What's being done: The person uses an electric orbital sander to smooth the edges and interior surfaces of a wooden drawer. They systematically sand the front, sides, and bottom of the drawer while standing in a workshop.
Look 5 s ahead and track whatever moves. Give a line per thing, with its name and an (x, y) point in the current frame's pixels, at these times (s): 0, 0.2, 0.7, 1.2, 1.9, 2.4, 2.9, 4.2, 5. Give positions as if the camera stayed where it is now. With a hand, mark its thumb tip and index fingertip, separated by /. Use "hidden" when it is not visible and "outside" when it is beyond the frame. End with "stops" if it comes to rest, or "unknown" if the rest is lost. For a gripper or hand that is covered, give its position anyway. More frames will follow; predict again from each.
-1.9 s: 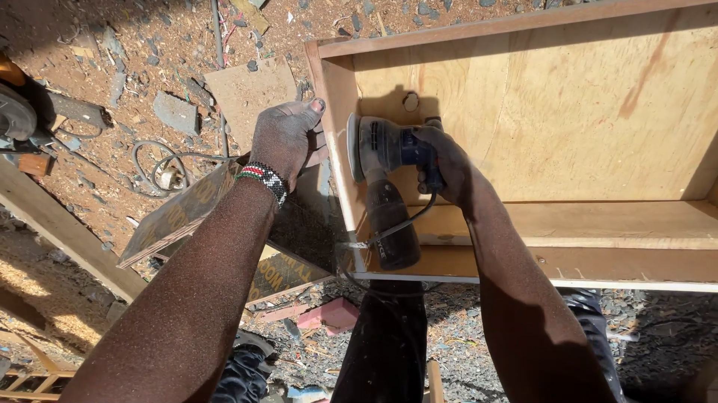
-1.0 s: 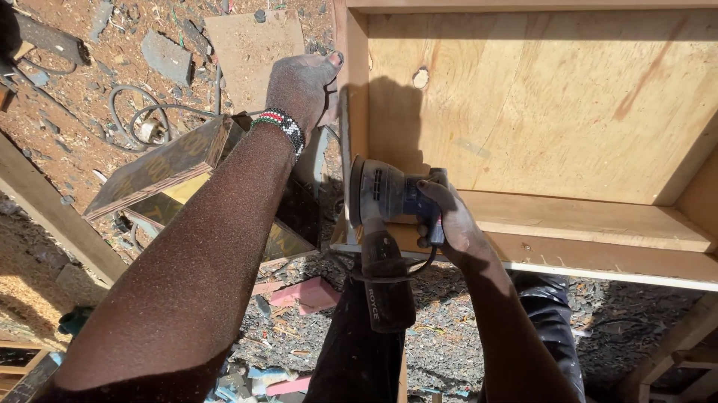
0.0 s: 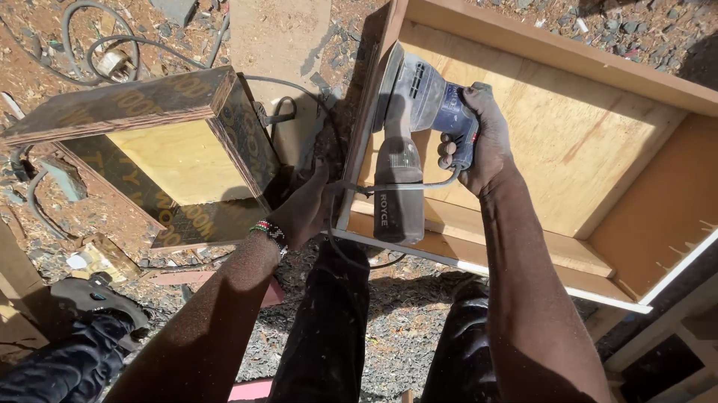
blue and grey orbital sander with dust bag: (417, 103) (402, 154) (409, 108) (362, 232) (335, 255) (332, 156) (374, 115) (621, 319) (702, 301)
left hand: (330, 158)/(361, 180) (316, 152)/(362, 165) (334, 220)/(331, 191) (380, 279)/(392, 282) (279, 273)/(294, 258) (350, 185)/(343, 145) (300, 223)/(309, 204) (633, 353)/(608, 314) (646, 363)/(624, 331)
right hand: (464, 84)/(448, 113) (446, 137)/(429, 164) (445, 106)/(478, 83) (377, 271)/(368, 225) (351, 296)/(338, 249) (316, 198)/(355, 119) (371, 151)/(390, 93) (612, 337)/(637, 329) (690, 307)/outside

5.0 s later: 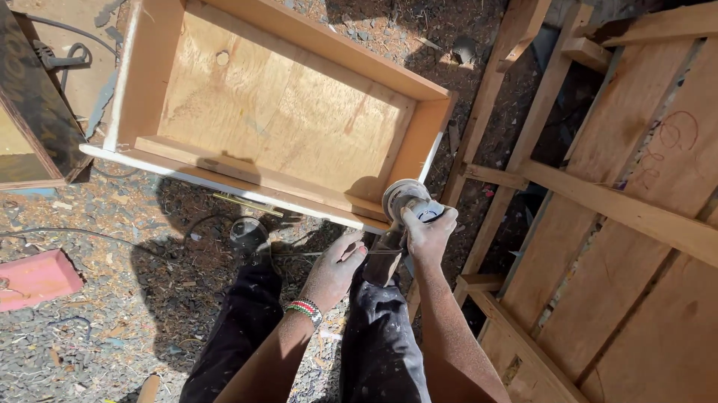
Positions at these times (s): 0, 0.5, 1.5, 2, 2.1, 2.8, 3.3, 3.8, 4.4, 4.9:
blue and grey orbital sander with dust bag: (411, 208) (444, 176) (413, 193) (377, 186) (375, 193) (391, 196) (389, 193) (382, 169) (388, 177) (387, 182)
left hand: (367, 248)/(362, 235) (457, 194)/(444, 189) (363, 226)/(369, 227) (345, 181)/(370, 182) (348, 176)/(372, 173) (365, 165)/(373, 182) (362, 169)/(365, 182) (369, 149)/(367, 163) (372, 158)/(367, 159) (372, 159)/(372, 164)
right hand: (402, 212)/(434, 211) (434, 186)/(463, 174) (416, 214)/(420, 179) (362, 178)/(367, 153) (356, 187)/(362, 161) (368, 183)/(371, 184) (412, 189)/(400, 185) (385, 205)/(386, 203) (395, 221)/(384, 228) (392, 225)/(381, 235)

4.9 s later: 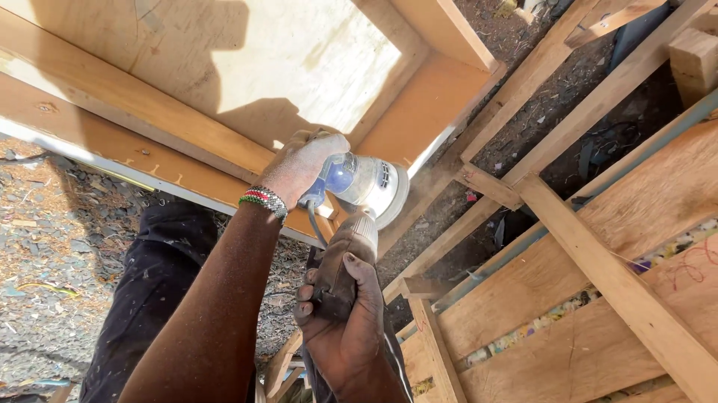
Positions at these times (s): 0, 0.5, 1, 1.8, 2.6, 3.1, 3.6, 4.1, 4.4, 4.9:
blue and grey orbital sander with dust bag: (359, 186) (359, 181) (358, 173) (360, 169) (366, 166) (375, 161) (397, 147) (356, 214) (397, 158) (366, 183)
left hand: (345, 141)/(344, 144) (347, 136)/(347, 148) (340, 124)/(331, 133) (344, 126)/(335, 127) (350, 122)/(335, 136) (357, 116)/(336, 130) (375, 100)/(354, 116) (323, 192)/(317, 196) (384, 125)/(360, 125) (347, 137)/(340, 158)
right hand: (346, 258)/(326, 265) (355, 251)/(334, 258) (359, 231)/(339, 249) (366, 238)/(343, 248) (360, 240)/(339, 244) (373, 235)/(353, 239) (412, 215)/(387, 217) (376, 273)/(352, 291) (448, 203)/(432, 229) (433, 196)/(414, 230)

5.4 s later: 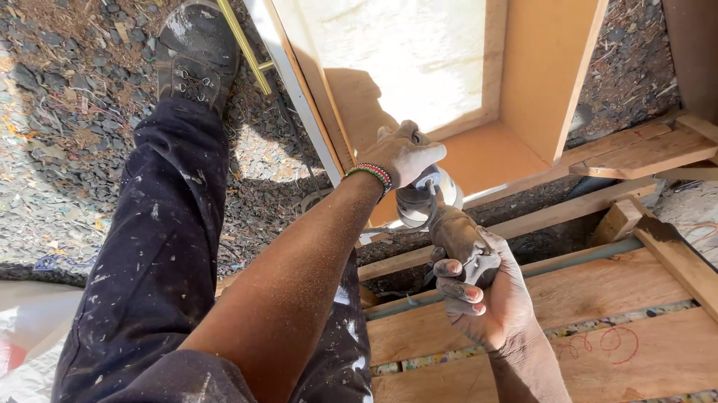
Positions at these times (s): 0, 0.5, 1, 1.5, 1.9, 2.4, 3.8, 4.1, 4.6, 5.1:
blue and grey orbital sander with dust bag: (426, 195) (407, 202) (399, 208) (393, 210) (392, 211) (393, 216) (429, 197) (418, 204) (408, 203) (389, 213)
left hand: (432, 154)/(418, 155) (421, 157)/(395, 152) (415, 161)/(393, 153) (410, 165)/(390, 159) (414, 170)/(390, 156) (415, 178)/(392, 157) (438, 161)/(431, 148) (426, 167)/(411, 156) (413, 170)/(400, 163) (401, 181)/(385, 169)
right hand: (480, 236)/(443, 254) (456, 241)/(430, 254) (444, 248)/(421, 274) (432, 252)/(407, 273) (429, 254)/(404, 277) (432, 261)/(408, 287) (476, 240)/(451, 258) (459, 247)/(434, 269) (447, 251)/(425, 279) (432, 260)/(406, 281)

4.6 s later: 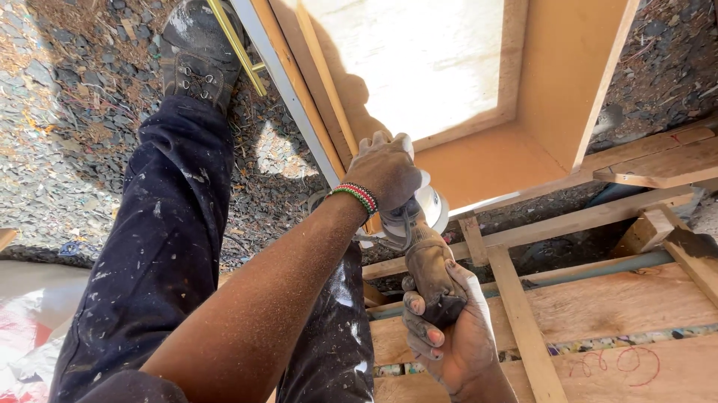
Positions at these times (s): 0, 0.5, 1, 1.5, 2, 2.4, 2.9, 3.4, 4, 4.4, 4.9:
blue and grey orbital sander with dust bag: (413, 210) (393, 221) (474, 228) (442, 240) (484, 253) (552, 219) (460, 244) (482, 245) (530, 221) (462, 236) (586, 206)
left hand: (419, 176)/(408, 167) (407, 186)/(392, 173) (521, 214)/(485, 199) (471, 263)/(454, 246) (500, 288)/(507, 260) (444, 237)/(433, 212) (446, 187)/(430, 185) (480, 212)/(438, 196) (482, 223)/(445, 200) (478, 217)/(443, 194) (541, 220)/(499, 188)
right hand: (452, 263)/(427, 291) (435, 271)/(407, 292) (499, 305)/(462, 275) (411, 321)/(471, 266) (470, 273)/(505, 253) (557, 229)/(594, 242) (439, 270)/(483, 256) (481, 262)/(517, 253) (531, 237)/(565, 237) (455, 255)/(487, 254) (595, 214)/(618, 229)

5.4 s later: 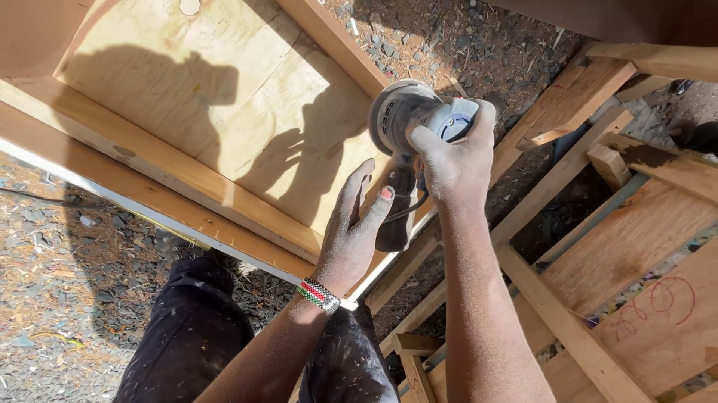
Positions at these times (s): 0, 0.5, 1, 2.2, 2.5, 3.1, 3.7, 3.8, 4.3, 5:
blue and grey orbital sander with dust bag: (417, 125) (462, 175) (356, 92) (268, 14) (389, 87) outside (359, 102) (384, 138) outside (406, 66)
left hand: (388, 188)/(372, 165) (410, 226)/(401, 190) (325, 157)/(324, 124) (202, 173)/(189, 130) (317, 151)/(308, 125) (194, 40)/(223, 67) (307, 197)/(303, 212) (320, 221)/(310, 225) (267, 117)/(267, 160) (367, 164)/(346, 178)
right hand: (417, 126)/(454, 107) (471, 177)/(501, 180) (332, 96)/(392, 91) (235, 2)/outside (407, 58)/(462, 55) outside (381, 88)/(440, 98) (416, 124)/(474, 142) outside (445, 38)/(486, 51)

